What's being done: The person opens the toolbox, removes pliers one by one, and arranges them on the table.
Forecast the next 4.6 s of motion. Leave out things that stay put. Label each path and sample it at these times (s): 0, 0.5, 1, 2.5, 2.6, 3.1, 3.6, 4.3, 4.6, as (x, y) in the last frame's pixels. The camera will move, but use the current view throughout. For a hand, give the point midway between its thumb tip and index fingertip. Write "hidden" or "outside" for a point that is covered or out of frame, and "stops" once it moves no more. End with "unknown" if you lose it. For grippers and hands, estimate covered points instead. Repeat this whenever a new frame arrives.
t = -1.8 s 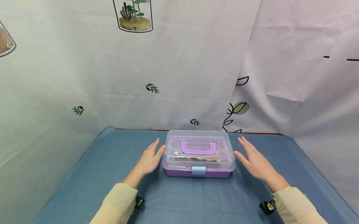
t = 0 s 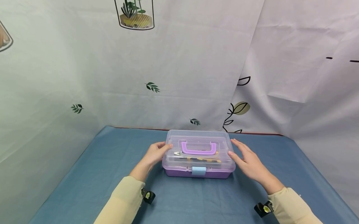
right hand: (229, 148) (228, 146) (225, 147) (205, 175) (205, 175) (204, 177) (203, 177) stops

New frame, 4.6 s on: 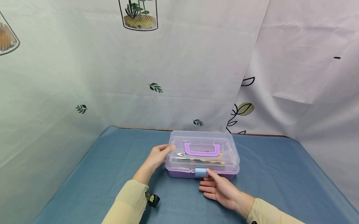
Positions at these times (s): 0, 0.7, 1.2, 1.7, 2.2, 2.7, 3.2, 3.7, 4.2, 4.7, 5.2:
right hand: (204, 177) (204, 177) (203, 177) (204, 176) (205, 177) (205, 180) (206, 185) stops

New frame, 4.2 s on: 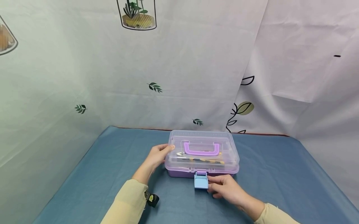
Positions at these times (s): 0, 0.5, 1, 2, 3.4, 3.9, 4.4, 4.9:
right hand: (206, 185) (205, 183) (206, 182) (206, 181) (205, 181) (207, 181) (210, 175) (214, 170)

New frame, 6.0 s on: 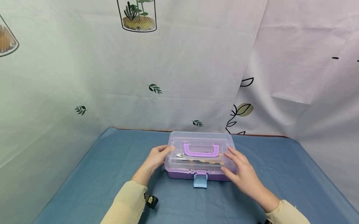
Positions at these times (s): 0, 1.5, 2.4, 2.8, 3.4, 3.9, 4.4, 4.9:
left hand: (168, 148) (171, 155) (172, 157) (171, 157) (170, 153) (169, 149) (169, 147) (170, 145)
right hand: (223, 163) (229, 157) (227, 162) (227, 160) (230, 156) (230, 153) (230, 149) (231, 147)

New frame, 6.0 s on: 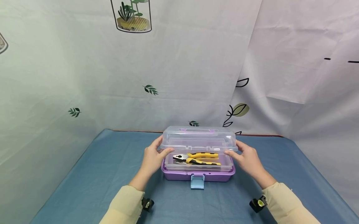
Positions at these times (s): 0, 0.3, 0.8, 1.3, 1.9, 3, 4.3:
left hand: (166, 142) (166, 141) (166, 139) (166, 137) (166, 135) (166, 128) (167, 124)
right hand: (228, 146) (227, 145) (226, 143) (227, 142) (227, 140) (226, 137) (226, 134)

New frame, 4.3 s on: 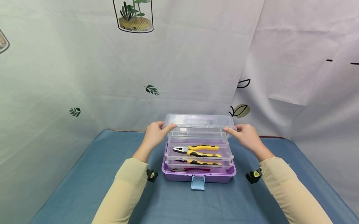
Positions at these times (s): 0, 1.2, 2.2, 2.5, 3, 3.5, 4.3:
right hand: (227, 134) (230, 130) (229, 126) (229, 126) (228, 127) (229, 123) (228, 126)

